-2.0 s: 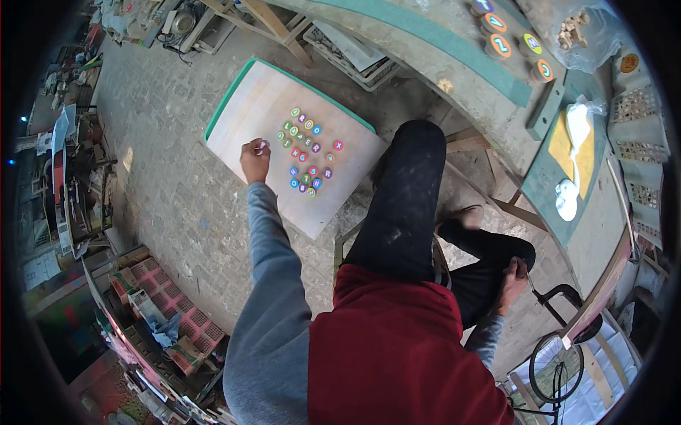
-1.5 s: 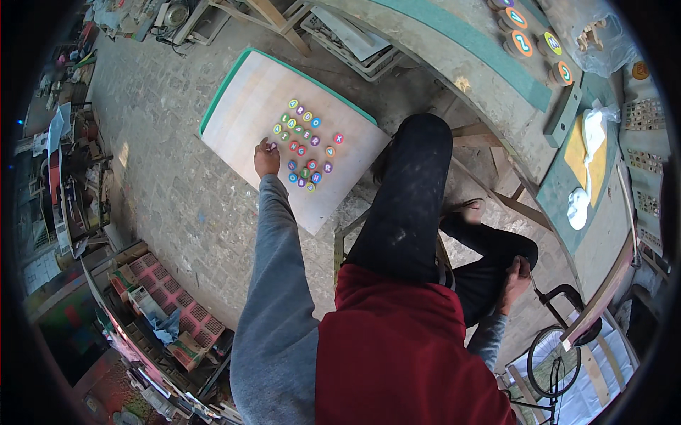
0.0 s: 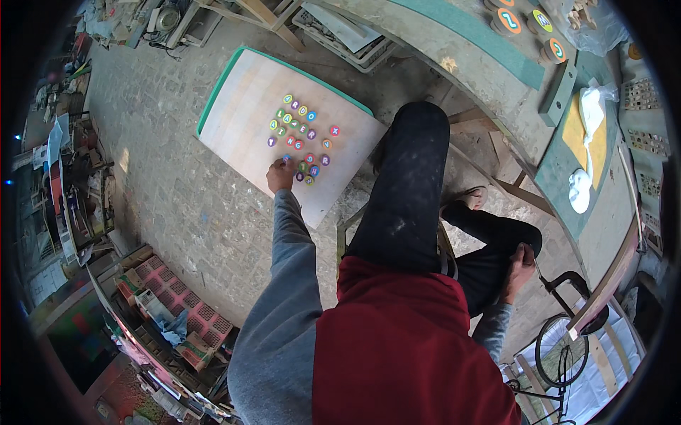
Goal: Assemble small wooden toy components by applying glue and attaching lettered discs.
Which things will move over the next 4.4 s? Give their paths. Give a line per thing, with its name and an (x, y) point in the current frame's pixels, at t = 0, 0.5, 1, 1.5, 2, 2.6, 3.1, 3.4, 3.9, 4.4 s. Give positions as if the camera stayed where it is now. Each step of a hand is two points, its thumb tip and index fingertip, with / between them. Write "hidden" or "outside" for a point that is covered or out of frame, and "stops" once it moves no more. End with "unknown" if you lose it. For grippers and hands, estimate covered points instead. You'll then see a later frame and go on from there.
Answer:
orange letter Z disc: (508, 21) (508, 21) (508, 21) (508, 21) (508, 21) (489, 20) (251, 172) (288, 189) hidden hidden
left hand: (291, 160)/(284, 159) (288, 159)/(279, 156) (289, 161)/(284, 152) (290, 159)/(281, 152) (346, 42)/(346, 24) (499, 32)/(481, 3) (261, 162)/(251, 161) (292, 183)/(288, 182) (278, 170)/(265, 166) (500, 11)/outside

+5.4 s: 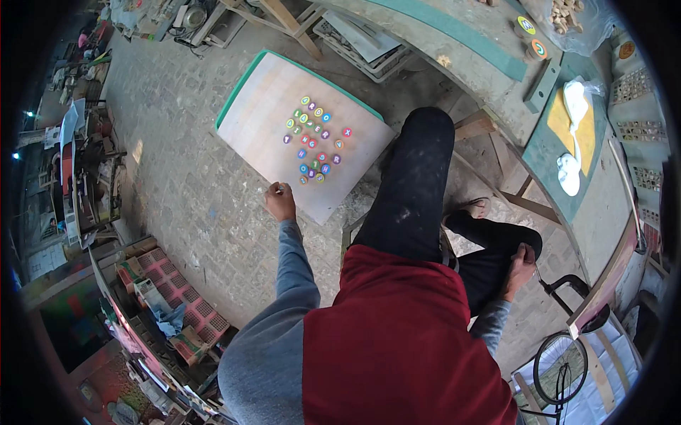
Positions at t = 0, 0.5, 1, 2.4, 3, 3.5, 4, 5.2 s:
orange letter V disc: (279, 190) (290, 177) hidden (292, 176) stops
purple letter T disc: outside outside outside (268, 163) (307, 191) (306, 193) (314, 189) hidden
left hand: (284, 181)/(277, 182) (291, 174)/(285, 173) (288, 98)/(285, 89) (270, 162)/(265, 160) (313, 190)/(305, 188) (314, 191)/(305, 188) (311, 191)/(311, 188) (297, 127)/(296, 120)

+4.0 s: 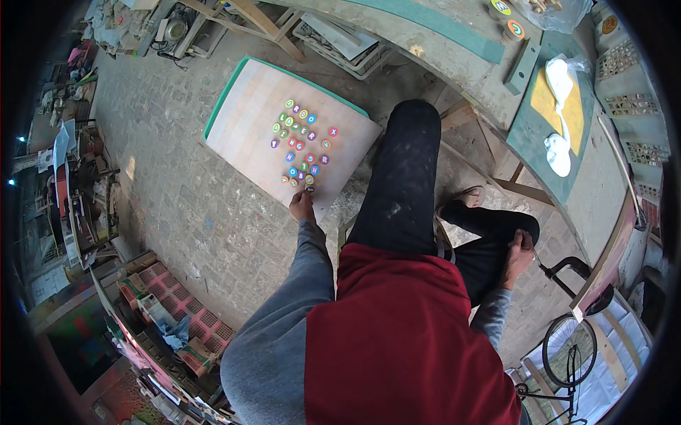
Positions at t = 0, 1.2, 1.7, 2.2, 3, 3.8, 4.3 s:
purple letter disc: outside outside outside (272, 26) (320, 197) (321, 183) (321, 179)
left hand: (306, 192)/(306, 190) (284, 130)/(283, 124) outside (251, 31)/(270, 20) (327, 195)/(322, 194) (316, 175)/(318, 180) (307, 180)/(317, 188)

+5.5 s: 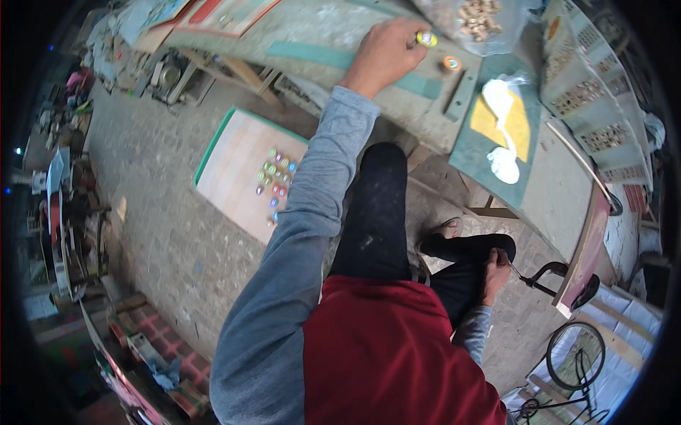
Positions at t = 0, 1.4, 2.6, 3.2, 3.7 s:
yellow-green letter disc: (426, 39) hidden (304, 169) stops
orange letter disc: (450, 64) (450, 64) (267, 113) (298, 184) hidden
left hand: (416, 45)/(422, 30) (304, 166)/(298, 164) (280, 114)/(271, 103) (302, 184)/(297, 175) (304, 184)/(293, 169)

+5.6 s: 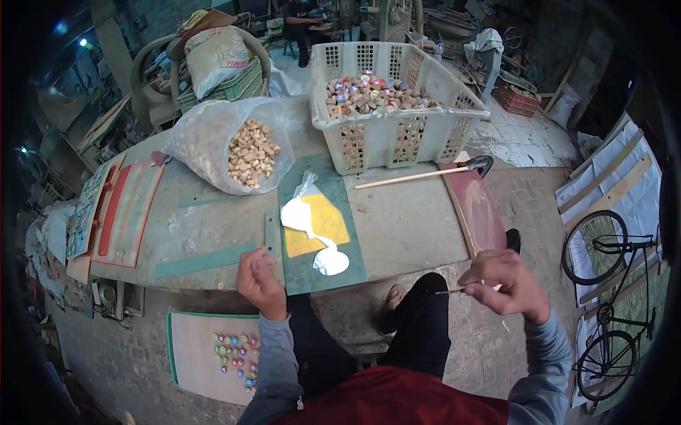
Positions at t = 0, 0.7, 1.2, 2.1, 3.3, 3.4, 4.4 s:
white plastic basket of discs: (392, 108) (384, 107) (387, 108) (379, 117) (379, 129) stops
wooden disc with center hole: hidden hidden hidden hidden hidden (389, 128) (481, 223)
left hand: (258, 259)/(263, 250) (252, 257)/(258, 247) (253, 261)/(260, 254) (252, 259)/(259, 255) (254, 267)/(262, 270) (253, 264)/(261, 264) (258, 243)/(260, 236)
right hand: (465, 294)/(462, 289) (437, 121)/(433, 109) (432, 131)/(436, 119) (435, 143)/(429, 117) (388, 135)/(376, 129) (388, 130)/(378, 124) (488, 222)/(484, 215)

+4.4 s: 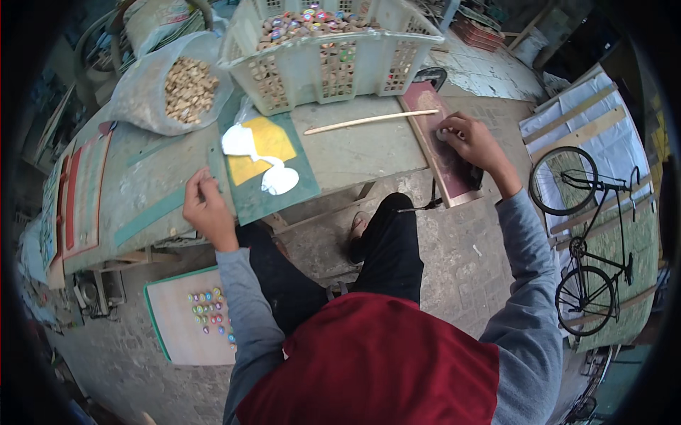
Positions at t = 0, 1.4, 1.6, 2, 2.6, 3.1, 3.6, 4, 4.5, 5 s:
wooden disc with center hole: (443, 134) (444, 123) hidden hidden hidden (447, 129) (443, 136) (440, 141) (448, 149) (427, 139)
small wooden peg: hidden hidden hidden hidden (192, 136) (269, 186) (273, 186) (262, 179) (245, 201) (305, 227)
left hand: (206, 175)/(208, 169) (184, 104)/(186, 97) (184, 98)/(187, 94) (189, 99)/(189, 94) (186, 146)/(189, 129) (266, 195)/(262, 182) (268, 192)/(264, 179) (261, 188)/(258, 174) (233, 213)/(233, 193) (294, 239)/(295, 216)
right hand: (450, 132)/(445, 125) (446, 127)/(445, 125) (444, 144)/(443, 141) (452, 142)/(450, 140) (451, 132)/(450, 131) (450, 133)/(449, 131) (445, 136)/(444, 134) (443, 140)/(442, 137) (445, 144)/(445, 140) (444, 143)/(425, 122)

